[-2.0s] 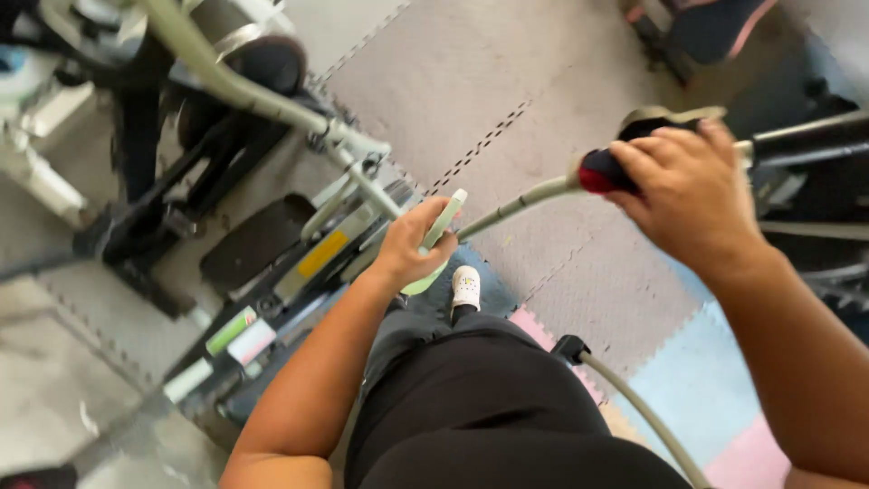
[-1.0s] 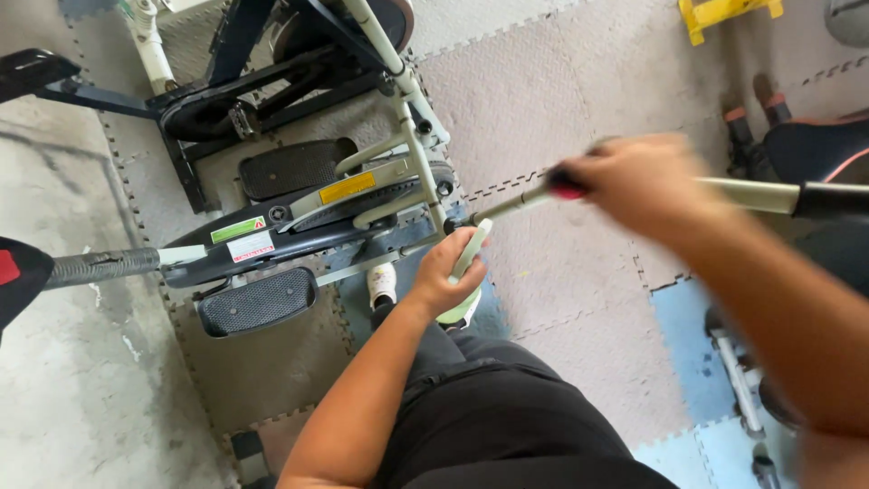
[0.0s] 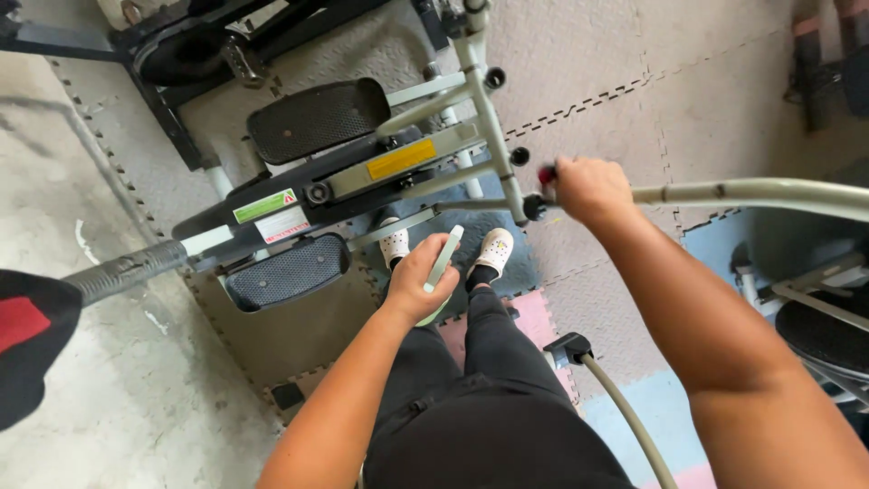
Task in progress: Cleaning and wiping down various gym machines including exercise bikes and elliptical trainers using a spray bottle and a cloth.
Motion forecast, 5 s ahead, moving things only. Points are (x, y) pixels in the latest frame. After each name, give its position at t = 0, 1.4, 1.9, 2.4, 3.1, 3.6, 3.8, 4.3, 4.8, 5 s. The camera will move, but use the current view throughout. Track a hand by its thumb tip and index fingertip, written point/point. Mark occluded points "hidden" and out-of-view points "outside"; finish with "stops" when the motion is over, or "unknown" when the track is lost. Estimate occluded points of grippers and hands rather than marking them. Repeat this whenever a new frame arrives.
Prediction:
light green spray bottle: (434, 287) (328, 231) (366, 228) (398, 193) (399, 193) (431, 184) (436, 190) (447, 200) (443, 194) (434, 202)
dark navy and red cleaning cloth: (554, 179) (425, 135) (430, 125) (403, 126) (426, 99) (466, 73) (466, 74) (478, 81) (486, 105) (496, 110)
left hand: (454, 269)/(453, 245) (341, 226)/(337, 204) (377, 220)/(372, 198) (409, 189)/(391, 166) (407, 185)/(392, 167) (442, 182)/(425, 155) (447, 190)/(433, 163) (458, 200)/(446, 171) (456, 198)/(445, 167) (445, 204)/(436, 173)
right hand: (557, 186)/(561, 179) (419, 182)/(411, 141) (447, 158)/(424, 135) (413, 128)/(394, 111) (451, 113)/(424, 101) (461, 102)/(455, 69) (466, 104)/(459, 73) (477, 112)/(465, 87) (475, 111)/(495, 94) (493, 109)/(504, 97)

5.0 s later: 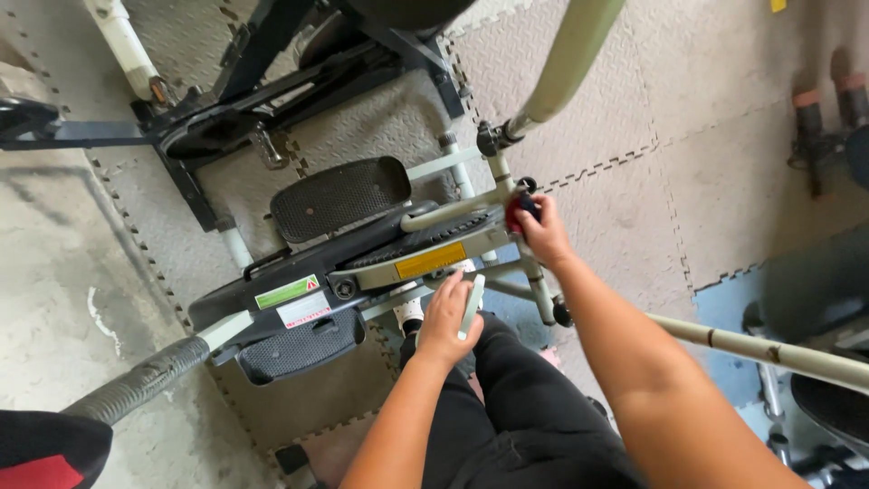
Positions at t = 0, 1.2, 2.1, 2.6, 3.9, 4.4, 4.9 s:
light green spray bottle: (467, 315) (388, 348) (449, 365) (484, 375) (288, 450) (260, 455) (264, 372)
dark navy and red cleaning cloth: (523, 211) (472, 275) (488, 274) (532, 283) (287, 346) (266, 295) (302, 296)
left hand: (478, 318)/(470, 286) (404, 353)/(397, 321) (463, 368)/(457, 338) (496, 376)/(490, 348) (296, 431)/(286, 416) (267, 409)/(263, 391) (270, 364)/(267, 360)
right hand: (520, 210)/(531, 197) (465, 295)/(453, 277) (498, 291)/(481, 270) (530, 300)/(523, 297) (307, 352)/(285, 341) (271, 330)/(258, 302) (314, 322)/(304, 301)

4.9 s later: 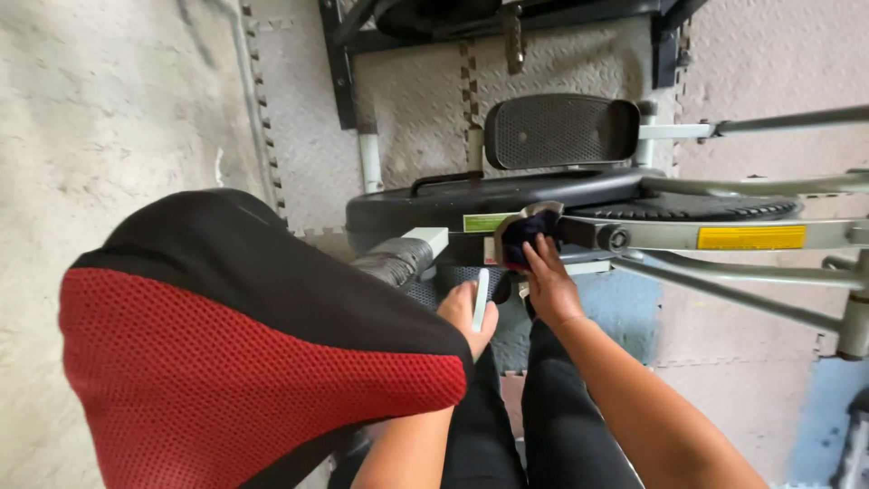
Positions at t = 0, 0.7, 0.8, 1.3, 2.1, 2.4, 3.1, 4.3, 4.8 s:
light green spray bottle: (478, 312) (475, 322) (466, 324) (466, 316) (533, 347) (543, 342) (523, 329) (488, 343) (488, 381)
dark navy and red cleaning cloth: (527, 236) (467, 207) (449, 205) (478, 274) (586, 267) (617, 266) (527, 213) (435, 220) (506, 249)
left hand: (491, 306)/(482, 299) (480, 291)/(470, 278) (471, 301)/(462, 289) (483, 322)/(475, 315) (544, 333)/(537, 317) (553, 336)/(548, 318) (532, 303)/(518, 285) (494, 323)/(473, 303) (480, 343)/(465, 333)
right hand: (530, 271)/(530, 243) (467, 235)/(462, 202) (460, 237)/(442, 208) (478, 304)/(467, 277) (581, 282)/(597, 258) (594, 266)/(613, 246) (531, 243)/(519, 217) (455, 226)/(429, 216) (520, 296)/(502, 281)

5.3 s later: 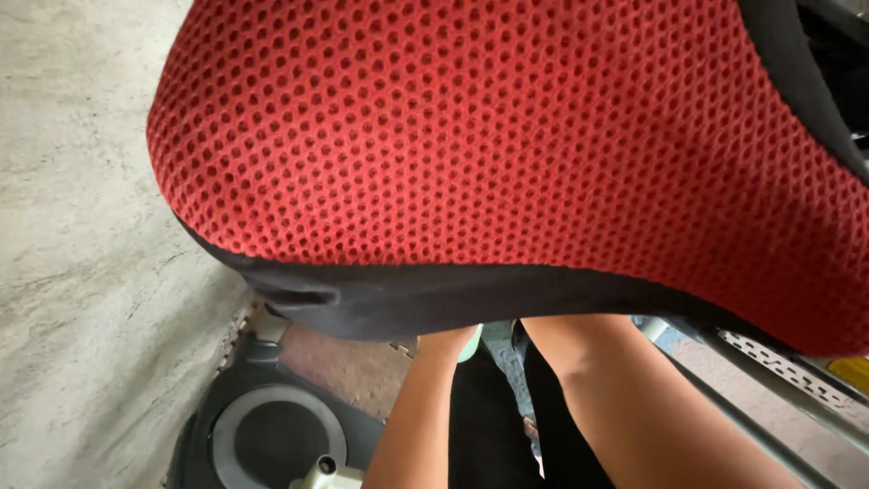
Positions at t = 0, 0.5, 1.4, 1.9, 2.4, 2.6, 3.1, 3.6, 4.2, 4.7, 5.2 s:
light green spray bottle: (468, 344) (490, 343) (474, 364) outside outside outside outside outside outside outside outside
dark navy and red cleaning cloth: hidden hidden (623, 185) outside outside (471, 41) (315, 43) (856, 320) hidden (695, 78) outside
left hand: (484, 290)/(471, 266) (506, 310)/(498, 292) (491, 341)/(481, 314) outside/(362, 434) (63, 250)/(109, 101) (7, 222)/(82, 131) outside/(66, 118) (19, 202)/(102, 66) outside outside outside
right hand: (523, 272)/(513, 255) (604, 267)/(602, 245) (619, 220)/(613, 192) outside (130, 77)/outside (361, 172)/(381, 13) (213, 174)/(238, 4) (865, 319)/outside unknown

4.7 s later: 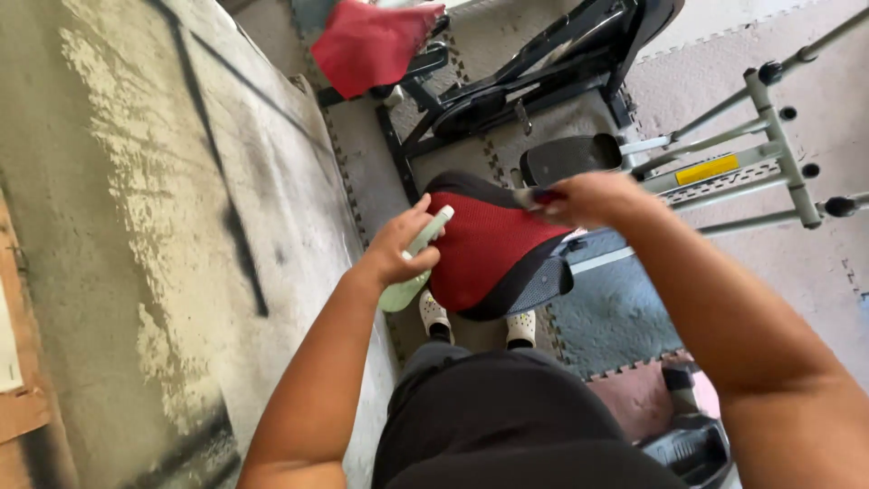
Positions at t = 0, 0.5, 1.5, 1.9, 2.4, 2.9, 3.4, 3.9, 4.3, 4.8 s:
light green spray bottle: (410, 268) (412, 267) (465, 350) (466, 348) (472, 343) (411, 361) (383, 354) (368, 327) (405, 317) (423, 314)
dark navy and red cleaning cloth: (538, 198) (449, 175) (599, 211) (505, 282) (641, 191) (452, 255) (424, 199) (410, 211) (464, 196) (468, 248)
left hand: (430, 249)/(434, 233) (430, 247)/(433, 230) (474, 322)/(458, 277) (474, 320)/(464, 291) (470, 326)/(455, 286) (410, 346)/(402, 317) (385, 338)/(378, 311) (372, 307)/(362, 280) (413, 299)/(410, 269) (437, 288)/(437, 257)
right hand: (540, 209)/(537, 195) (460, 206)/(457, 167) (601, 218)/(590, 195) (524, 313)/(503, 302) (630, 208)/(636, 187) (450, 300)/(437, 269) (413, 228)/(404, 196) (414, 270)/(415, 252) (477, 226)/(470, 196) (487, 287)/(468, 260)

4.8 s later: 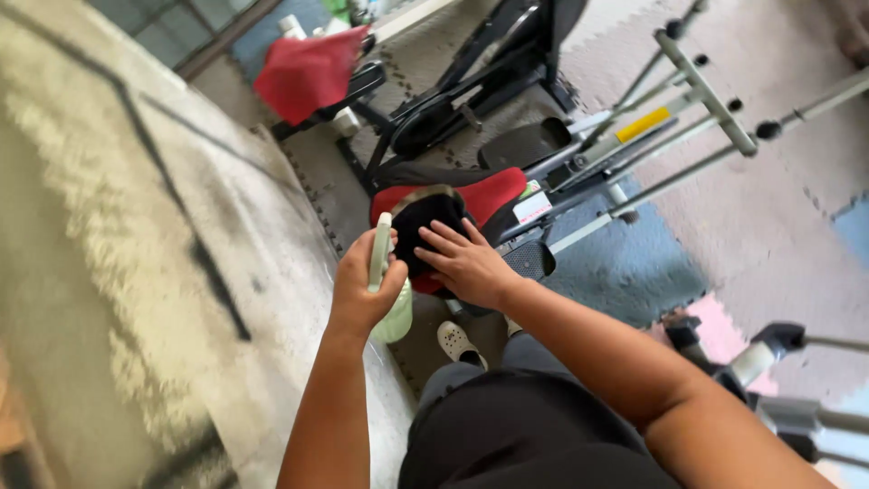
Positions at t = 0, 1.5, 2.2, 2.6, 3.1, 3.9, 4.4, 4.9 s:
light green spray bottle: (388, 289) outside hidden hidden hidden hidden hidden hidden
dark navy and red cleaning cloth: (428, 230) outside hidden hidden hidden hidden hidden hidden
left hand: (396, 262)/(392, 234) outside unknown
right hand: (453, 263)/(429, 240) outside unknown

